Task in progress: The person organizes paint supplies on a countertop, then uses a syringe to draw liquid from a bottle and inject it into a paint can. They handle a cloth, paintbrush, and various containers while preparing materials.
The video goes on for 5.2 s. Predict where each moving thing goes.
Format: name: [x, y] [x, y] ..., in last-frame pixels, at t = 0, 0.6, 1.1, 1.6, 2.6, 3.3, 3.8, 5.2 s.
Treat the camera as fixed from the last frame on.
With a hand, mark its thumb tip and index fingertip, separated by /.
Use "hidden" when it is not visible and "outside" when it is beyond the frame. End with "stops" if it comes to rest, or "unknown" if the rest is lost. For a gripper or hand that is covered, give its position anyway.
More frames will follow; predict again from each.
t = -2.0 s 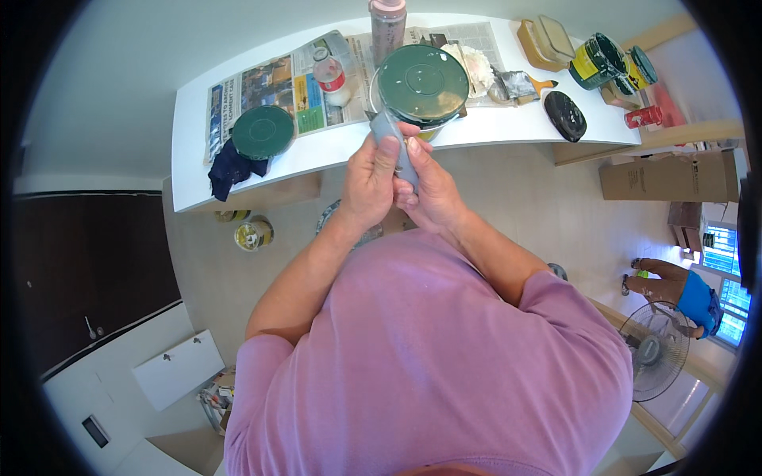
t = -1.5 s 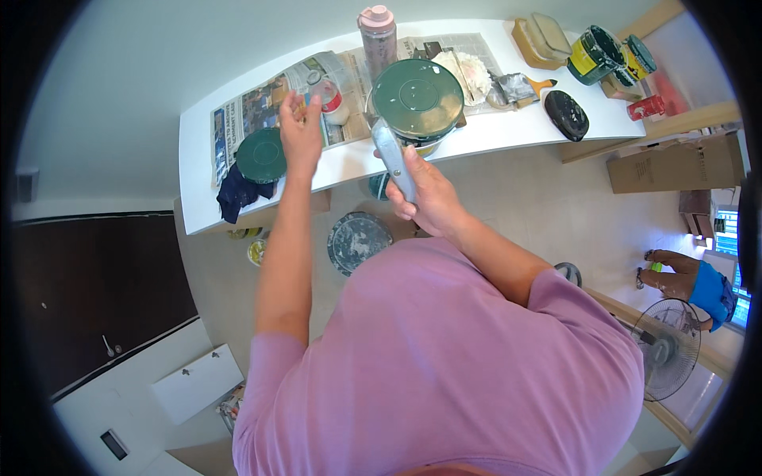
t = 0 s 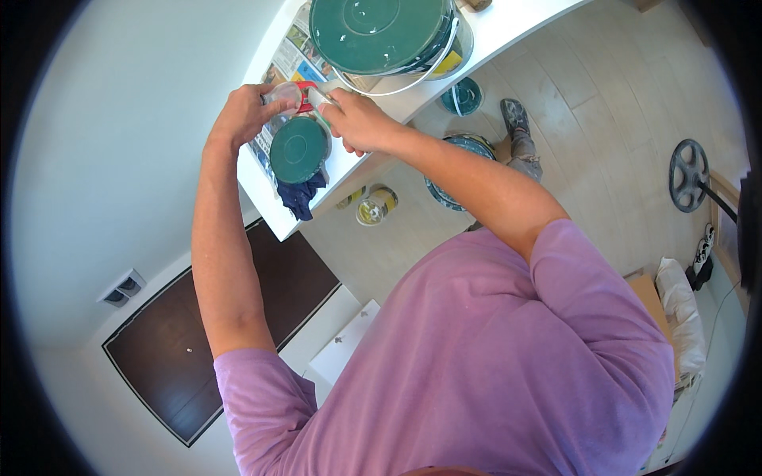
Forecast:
left hand: [295, 103]/[277, 94] [296, 101]/[278, 92] [296, 101]/[277, 92] [298, 102]/[274, 92] [294, 101]/[272, 91] [292, 95]/[270, 88] [284, 83]/[273, 92] [288, 122]/[286, 80]
right hand: [322, 110]/[330, 111] [324, 107]/[328, 105] [317, 101]/[326, 101] [323, 106]/[330, 106] [317, 106]/[321, 103] [308, 104]/[316, 94] [310, 107]/[313, 106] [319, 109]/[329, 111]

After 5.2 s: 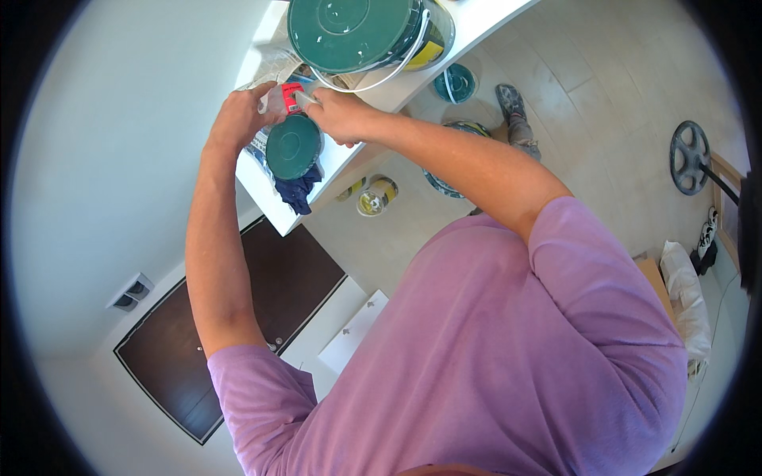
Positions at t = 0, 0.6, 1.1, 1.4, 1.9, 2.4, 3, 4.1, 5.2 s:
gray utility knife: [308, 104] [307, 102] [302, 104] [303, 103] [303, 102] [302, 97] [300, 96] [294, 97] [292, 101]
left hand: [279, 122]/[274, 81] [280, 118]/[269, 88] [287, 117]/[275, 88] [289, 121]/[275, 89] [282, 113]/[271, 92] [279, 107]/[275, 86] [279, 108]/[274, 91] [282, 109]/[279, 90] [274, 87]/[273, 84]

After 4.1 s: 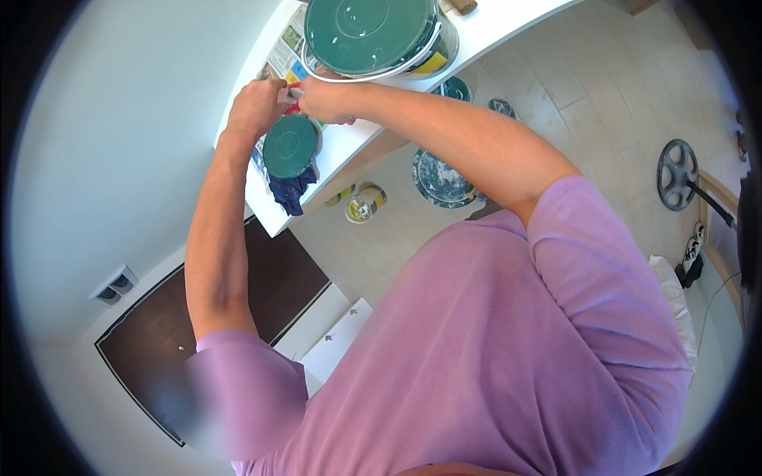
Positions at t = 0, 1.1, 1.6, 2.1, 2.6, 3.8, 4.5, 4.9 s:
gray utility knife: [299, 95] [295, 99] [301, 108] [302, 101] [299, 101] [310, 110] stops
left hand: [285, 106]/[284, 88] [279, 84]/[278, 81] [278, 88]/[277, 84] [280, 85]/[279, 82] [281, 84]/[280, 80] [290, 92]/[284, 71] [288, 103]/[279, 81] [291, 100]/[278, 81]
right hand: [323, 109]/[326, 109] [313, 116]/[315, 120] [307, 113]/[320, 113] [305, 105]/[317, 109] [303, 106]/[320, 115] [311, 115]/[321, 122] stops

